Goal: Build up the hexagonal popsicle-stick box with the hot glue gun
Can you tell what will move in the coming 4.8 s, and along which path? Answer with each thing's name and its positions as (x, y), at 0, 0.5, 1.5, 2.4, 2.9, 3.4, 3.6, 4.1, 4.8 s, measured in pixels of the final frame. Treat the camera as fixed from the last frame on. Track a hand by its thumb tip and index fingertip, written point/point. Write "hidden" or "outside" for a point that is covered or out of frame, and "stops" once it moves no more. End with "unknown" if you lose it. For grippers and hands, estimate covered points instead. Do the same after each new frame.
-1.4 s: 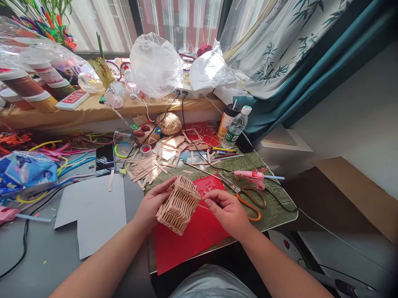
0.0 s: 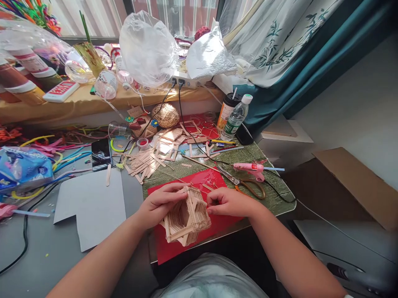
popsicle-stick box: (186, 217) (187, 223) (182, 196) (175, 189) (163, 186) (177, 198) (183, 204) (186, 201) (183, 186)
piece of twine: (208, 189) (198, 191) (205, 178) (216, 183) (216, 174) (206, 178) (206, 178) (206, 178) (206, 185)
left hand: (175, 200)/(187, 197) (180, 207)/(192, 191) (173, 185)/(175, 172) (167, 179)/(167, 170) (154, 173)/(153, 164) unknown
right hand: (206, 212)/(217, 211) (197, 201)/(193, 196) (212, 193)/(200, 180) (242, 165)/(239, 165) (249, 166)/(247, 164) (211, 191)/(211, 171) (191, 221)/(191, 186) (193, 214)/(195, 186) (208, 191)/(207, 189)

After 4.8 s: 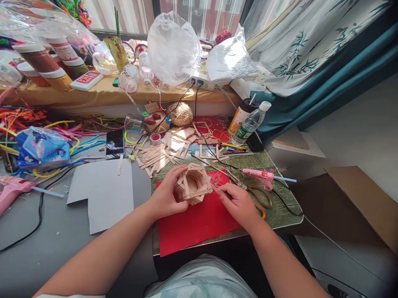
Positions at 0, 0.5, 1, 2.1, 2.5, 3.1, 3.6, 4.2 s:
popsicle-stick box: (193, 184) (182, 192) (204, 204) (200, 207) (200, 207) (187, 187) (180, 174) (164, 175)
red paper sheet: (199, 215) (199, 215) (199, 215) (199, 215) (199, 215) (201, 214) (203, 200) (201, 195)
piece of twine: (216, 185) (235, 173) (220, 181) stops
left hand: (184, 201)/(190, 169) (164, 187)/(183, 166) (192, 225)/(200, 199) (192, 205)/(183, 207) (192, 203)/(190, 199) (179, 178)/(179, 170) (170, 171)/(170, 159) (150, 172)/(159, 160)
right hand: (217, 192)/(216, 190) (253, 172)/(245, 172) (224, 192)/(221, 181) (207, 218)/(212, 190) (206, 216)/(211, 188) (193, 240)/(187, 231) (189, 220)/(182, 220) (186, 199)/(189, 203)

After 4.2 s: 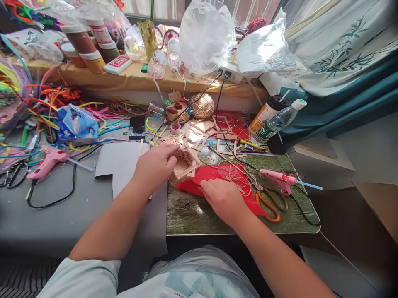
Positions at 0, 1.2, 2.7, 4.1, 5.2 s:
popsicle-stick box: (184, 163) (185, 169) (186, 170) (184, 168) (194, 157)
left hand: (171, 157)/(180, 148) (184, 182)/(191, 179) (187, 179)/(185, 180) (187, 183)/(182, 183) (198, 169)/(192, 170)
right hand: (203, 188)/(205, 192) (190, 186)/(195, 189) (189, 186)/(193, 189) (187, 187)/(193, 190) (186, 205)/(188, 182)

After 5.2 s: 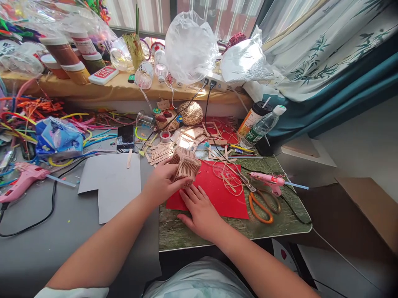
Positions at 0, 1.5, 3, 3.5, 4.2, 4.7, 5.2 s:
popsicle-stick box: (185, 166) (205, 179) (203, 178) (201, 177) (201, 177) (201, 177) (197, 184)
left hand: (190, 178)/(184, 179) (198, 200)/(199, 173) (193, 177)/(194, 166) (197, 192)/(196, 163) (191, 175)/(193, 158) (193, 179)/(193, 160) (191, 177)/(191, 164)
right hand: (179, 216)/(181, 192) (199, 206)/(230, 176) (208, 199)/(211, 186) (209, 193)/(226, 172) (210, 189)/(212, 176) (210, 189)/(214, 179) (212, 192)/(213, 185)

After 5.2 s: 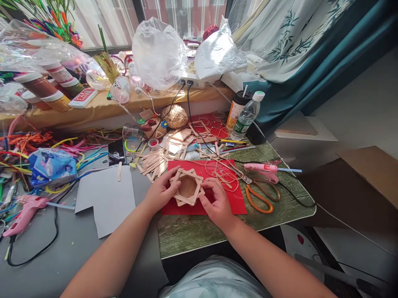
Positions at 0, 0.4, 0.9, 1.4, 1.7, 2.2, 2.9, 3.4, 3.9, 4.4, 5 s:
popsicle-stick box: (187, 187) (184, 187) (187, 209) (185, 193) stops
left hand: (180, 182)/(180, 168) (177, 178)/(175, 172) (185, 195)/(189, 189) (179, 181)/(178, 176) (180, 180)/(181, 178) (176, 178)/(178, 182) (166, 170)/(169, 170) (167, 172)/(171, 173) (189, 205)/(191, 175) (190, 213)/(189, 173) (182, 207)/(189, 176)
right hand: (201, 194)/(201, 186) (203, 196)/(200, 193) (199, 203)/(198, 194) (189, 212)/(196, 181) (187, 208)/(193, 183) (195, 198)/(195, 183) (201, 191)/(196, 185) (202, 190)/(200, 184) (201, 190)/(200, 179) (200, 191)/(193, 176) (222, 166)/(218, 159)

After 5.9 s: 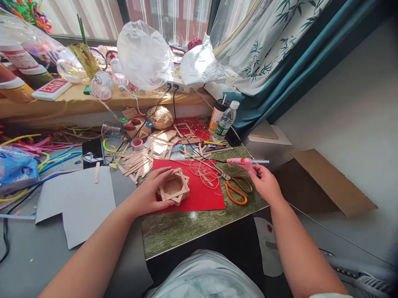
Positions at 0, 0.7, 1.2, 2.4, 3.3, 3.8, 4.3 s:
popsicle-stick box: (173, 187) (172, 187) (171, 187) (169, 180) (168, 178) (163, 173) (168, 177)
pink hot glue gun: (244, 164) (231, 158) (212, 178) (202, 200) (220, 176) (231, 166) (233, 158)
left hand: (172, 201)/(174, 171) (171, 205)/(170, 168) (171, 206)/(167, 169) (172, 195)/(167, 165) (169, 188)/(162, 164) (166, 183)/(155, 160) (171, 192)/(165, 164)
right hand: (249, 172)/(249, 168) (228, 171)/(228, 171) (205, 187)/(204, 183) (195, 206)/(197, 207) (211, 181)/(213, 179) (227, 166)/(226, 162) (234, 166)/(236, 163)

